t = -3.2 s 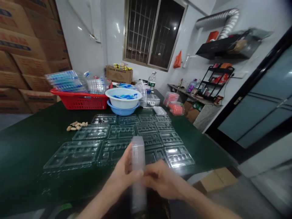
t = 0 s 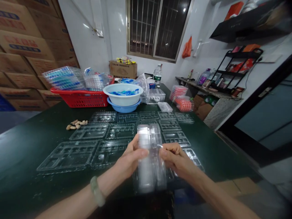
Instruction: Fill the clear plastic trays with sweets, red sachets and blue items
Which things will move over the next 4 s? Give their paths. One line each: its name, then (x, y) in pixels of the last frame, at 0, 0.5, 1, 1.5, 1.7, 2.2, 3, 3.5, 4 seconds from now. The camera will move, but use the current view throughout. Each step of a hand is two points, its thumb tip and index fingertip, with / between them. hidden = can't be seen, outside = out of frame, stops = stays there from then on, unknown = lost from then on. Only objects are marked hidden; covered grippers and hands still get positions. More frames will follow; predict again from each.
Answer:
stack of clear plastic trays: (146, 158) (111, 146) (116, 147) (144, 157) (140, 166) (134, 160) (131, 163) (158, 174) (153, 186)
clear plastic tray: (158, 155) (205, 130) (188, 126) (190, 127) stops
clear plastic tray: hidden hidden hidden hidden hidden (167, 153) (198, 137) (201, 144) (201, 144)
left hand: (147, 149)/(146, 136) (106, 146)/(111, 136) (112, 142)/(119, 133) (147, 149)/(142, 131) (142, 160)/(139, 132) (134, 154)/(140, 143) (129, 157)/(139, 147) (164, 167)/(154, 139) (159, 189)/(155, 145)
right hand: (162, 151)/(170, 162) (205, 140)/(208, 142) (195, 132)/(194, 131) (144, 162)/(153, 169) (144, 167)/(151, 177) (181, 155)/(187, 167) (209, 146)/(207, 146) (161, 183)/(167, 194) (161, 192)/(166, 205)

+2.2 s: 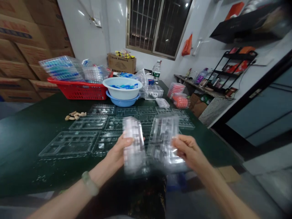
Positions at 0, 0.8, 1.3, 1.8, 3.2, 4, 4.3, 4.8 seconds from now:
stack of clear plastic trays: (134, 146) (131, 148) (155, 157) (151, 165) (155, 173) (159, 164) stops
clear plastic tray: (163, 139) (191, 131) (193, 134) stops
left hand: (134, 140)/(139, 132) (129, 142)/(138, 136) (160, 151)/(152, 129) (156, 165)/(152, 134) (158, 174)/(158, 145) (157, 159)/(153, 167) (157, 164)/(154, 170) (155, 165)/(147, 175)
right hand: (175, 141)/(180, 152) (201, 139)/(199, 139) (157, 162)/(162, 172) (158, 168)/(161, 179) (163, 176)/(168, 188) (164, 171)/(166, 180) (163, 167)/(167, 177) (169, 169)/(172, 178)

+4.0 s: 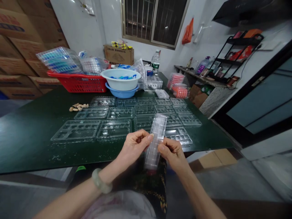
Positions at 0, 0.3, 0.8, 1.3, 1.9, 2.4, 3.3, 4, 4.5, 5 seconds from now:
stack of clear plastic trays: (156, 141) (155, 141) (155, 142) (125, 129) (124, 129) (89, 142) (58, 134) hidden hidden (98, 153)
clear plastic tray: hidden hidden hidden (212, 136) (197, 135) hidden hidden hidden hidden hidden
clear plastic tray: hidden hidden hidden hidden hidden hidden outside (18, 147) (44, 122) (55, 115)
left hand: (153, 136)/(150, 143) (153, 140)/(151, 146) (151, 141)/(145, 149) (119, 126)/(115, 132) (118, 128)/(115, 135) (84, 143)/(84, 151) outside outside/(14, 153) (42, 131)/(51, 124) (57, 123)/(62, 116)
right hand: (159, 146)/(162, 154) (159, 143)/(162, 152) (164, 145)/(167, 153) (216, 146)/(217, 149) (196, 133)/(195, 130) (91, 150)/(101, 156) (61, 136)/(73, 143) unknown

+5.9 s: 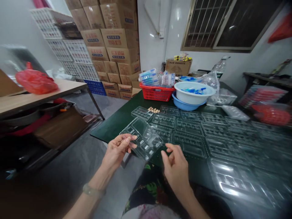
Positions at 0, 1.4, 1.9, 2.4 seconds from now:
stack of clear plastic trays: (142, 139) (133, 125) stops
left hand: (131, 138)/(133, 137) (128, 122)/(120, 121) (131, 120)/(132, 114) (138, 120)/(142, 118)

